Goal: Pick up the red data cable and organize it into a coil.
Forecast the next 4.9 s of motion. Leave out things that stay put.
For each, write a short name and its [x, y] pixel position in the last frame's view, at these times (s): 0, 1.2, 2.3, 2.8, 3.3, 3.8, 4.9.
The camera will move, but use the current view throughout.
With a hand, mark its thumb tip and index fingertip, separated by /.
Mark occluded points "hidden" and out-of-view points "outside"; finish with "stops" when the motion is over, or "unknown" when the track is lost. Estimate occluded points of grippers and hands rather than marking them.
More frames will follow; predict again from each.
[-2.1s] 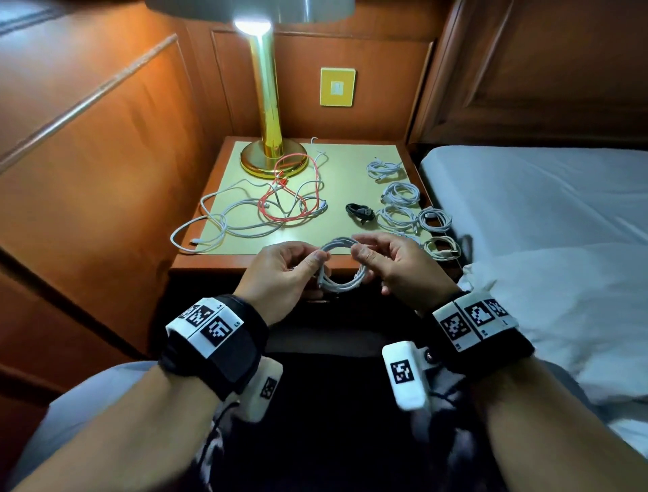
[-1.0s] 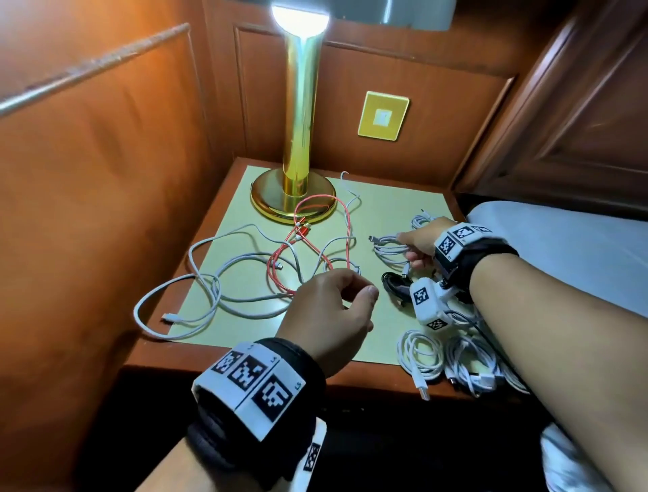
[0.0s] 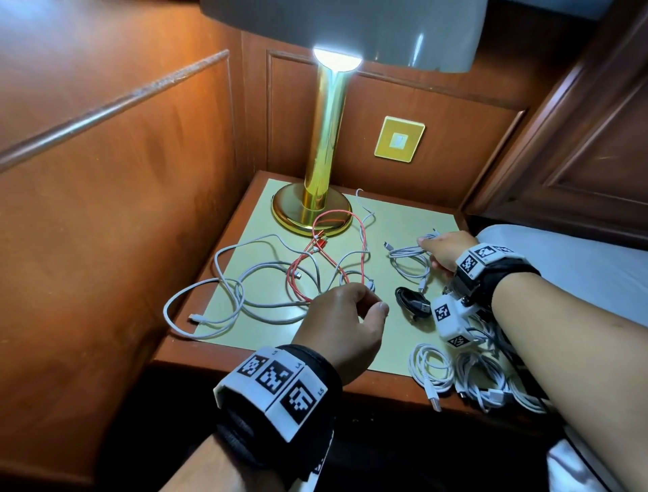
red data cable: [327, 256] [325, 250] [347, 201] [318, 190] [402, 276] hidden outside
left hand: [385, 297]/[385, 308] [333, 307]/[320, 305] [294, 320]/[283, 299] [297, 316]/[284, 289] [238, 322]/[262, 294] unknown
right hand: [418, 236]/[429, 262] [334, 271]/[342, 270] [344, 164]/[346, 162] [335, 123]/[335, 121] [418, 207]/[412, 227] unknown

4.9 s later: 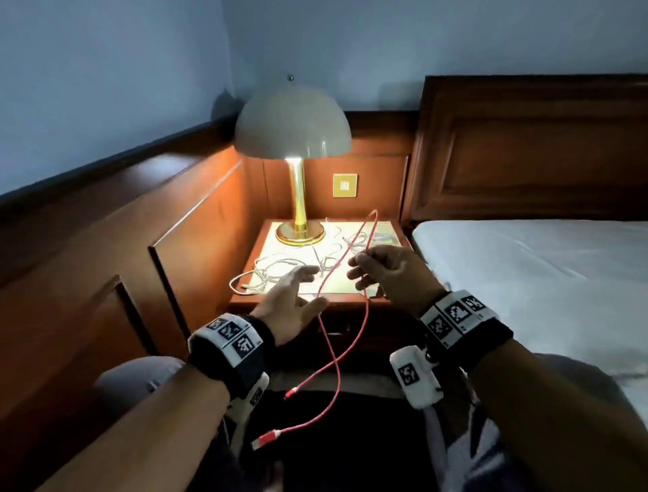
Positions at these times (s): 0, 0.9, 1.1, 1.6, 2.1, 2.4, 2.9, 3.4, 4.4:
red data cable: [344, 314] [319, 329] [313, 321] [340, 333] [354, 269] [349, 311] [346, 317] [344, 307] [349, 318]
left hand: [331, 302]/[324, 273] [301, 294]/[311, 297] [284, 295]/[286, 287] [334, 292]/[336, 329] [320, 303]/[325, 303] [344, 318]/[354, 316] [337, 307]/[337, 316] [334, 298]/[341, 293] [341, 301]/[349, 300]
right hand: [359, 256]/[350, 266] [322, 354]/[319, 366] [345, 347]/[345, 363] [377, 304]/[371, 309] [395, 286]/[383, 283] [359, 316]/[350, 315] [365, 308]/[344, 303] [363, 310]/[353, 302] [356, 310]/[357, 316]

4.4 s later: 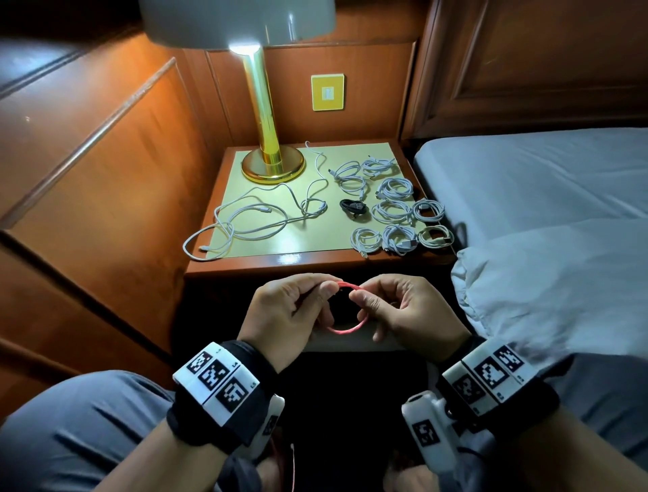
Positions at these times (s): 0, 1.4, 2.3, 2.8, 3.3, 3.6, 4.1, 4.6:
red data cable: [344, 307] [378, 284] [382, 261] [363, 293] [359, 326] [359, 322] [356, 318] [356, 306]
left hand: [331, 284]/[343, 283] [341, 296]/[349, 298] [284, 259]/[284, 261] [361, 313]/[359, 316] [341, 293]/[342, 289] [344, 302]/[351, 300] [362, 307]/[360, 297] [353, 304]/[356, 290]
right hand: [354, 293]/[355, 301] [367, 301]/[363, 316] [419, 243]/[417, 263] [369, 293]/[370, 318] [379, 282]/[408, 322] [380, 276]/[405, 318] [379, 271]/[403, 315] [377, 265]/[393, 308]

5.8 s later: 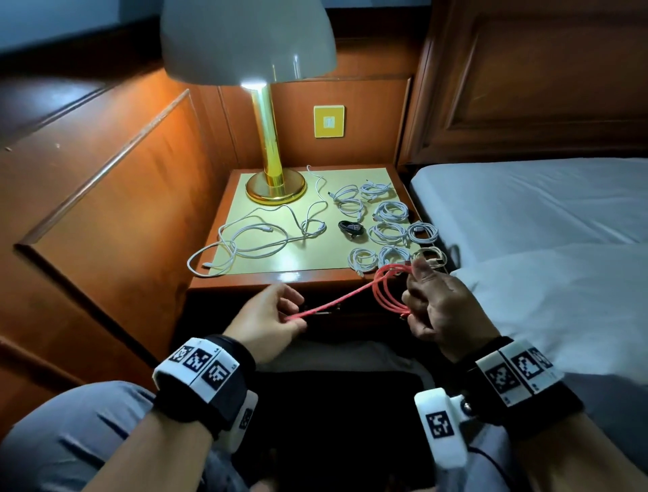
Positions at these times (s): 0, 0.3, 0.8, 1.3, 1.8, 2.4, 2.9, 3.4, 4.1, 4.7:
red data cable: [390, 289] [359, 323] [341, 311] [322, 278] [341, 335] [332, 346] [347, 302] [349, 310] [344, 343] [338, 323]
left hand: [306, 324]/[306, 307] [353, 319]/[354, 307] [327, 301]/[333, 318] [302, 278]/[314, 292] [327, 321]/[324, 345] [328, 323]/[332, 326] [349, 326]/[338, 300] [360, 341]/[341, 328] [343, 319]/[346, 343] [327, 299]/[322, 330]
right hand: [416, 258]/[427, 293] [378, 283]/[394, 320] [364, 291]/[353, 302] [327, 353]/[324, 366] [390, 309]/[392, 311] [335, 338]/[333, 348] [358, 299]/[352, 316] [352, 311]/[345, 327] [367, 303]/[369, 297] [351, 313]/[343, 312]

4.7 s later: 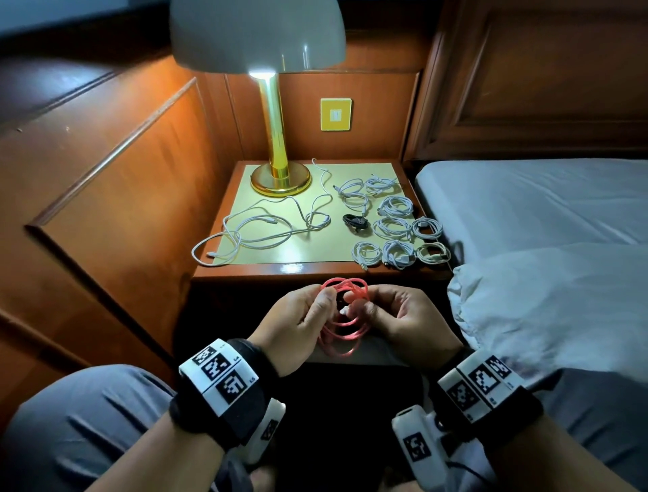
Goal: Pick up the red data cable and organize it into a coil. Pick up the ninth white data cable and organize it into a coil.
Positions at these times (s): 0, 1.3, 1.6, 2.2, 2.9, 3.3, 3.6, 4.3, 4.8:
red data cable: [343, 313] [346, 299] [344, 305] [316, 286] [351, 283] [347, 252] [346, 231] [326, 242] hidden
white data cable: [230, 231] [230, 231] [230, 231] [230, 231] [230, 231] [230, 231] [230, 231] [230, 231] [238, 219]
left hand: [333, 288]/[327, 320] [330, 297]/[340, 311] [329, 286]/[334, 313] [294, 260]/[303, 292] [315, 283]/[320, 289] [302, 301]/[303, 305] [271, 270]/[268, 275] [262, 234]/[257, 233] [250, 246]/[237, 239]
right hand: [356, 304]/[348, 302] [366, 290]/[353, 287] [349, 314]/[355, 312] [350, 327]/[364, 329] [366, 274]/[366, 294] [363, 240]/[360, 256] [350, 221]/[357, 237] [319, 234]/[339, 237] [288, 210]/[291, 211]

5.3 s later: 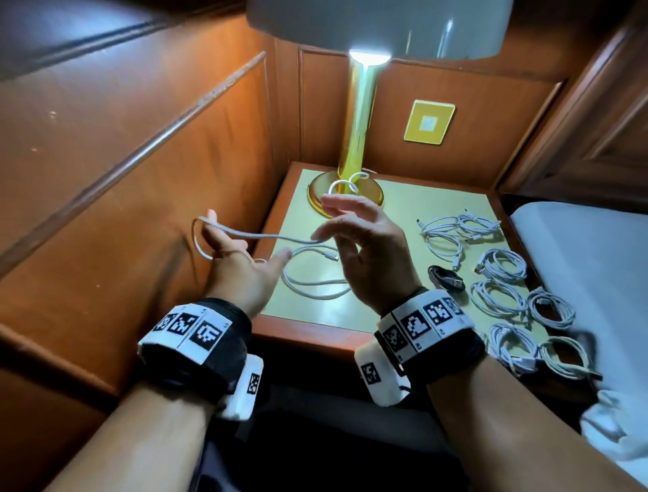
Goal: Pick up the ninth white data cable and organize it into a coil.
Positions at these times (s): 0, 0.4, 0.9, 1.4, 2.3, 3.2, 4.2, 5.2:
white data cable: [265, 236] [261, 252] [305, 299] [314, 410] outside outside [398, 358] outside
left hand: [289, 248]/[219, 210] [232, 215]/[252, 247] [260, 261]/[256, 306] [341, 391]/[358, 431] outside outside [318, 379]/[320, 399] outside
right hand: [338, 227]/[321, 235] [336, 240]/[332, 238] [365, 214]/[363, 194] outside outside [505, 487]/[505, 488] [609, 460]/outside outside

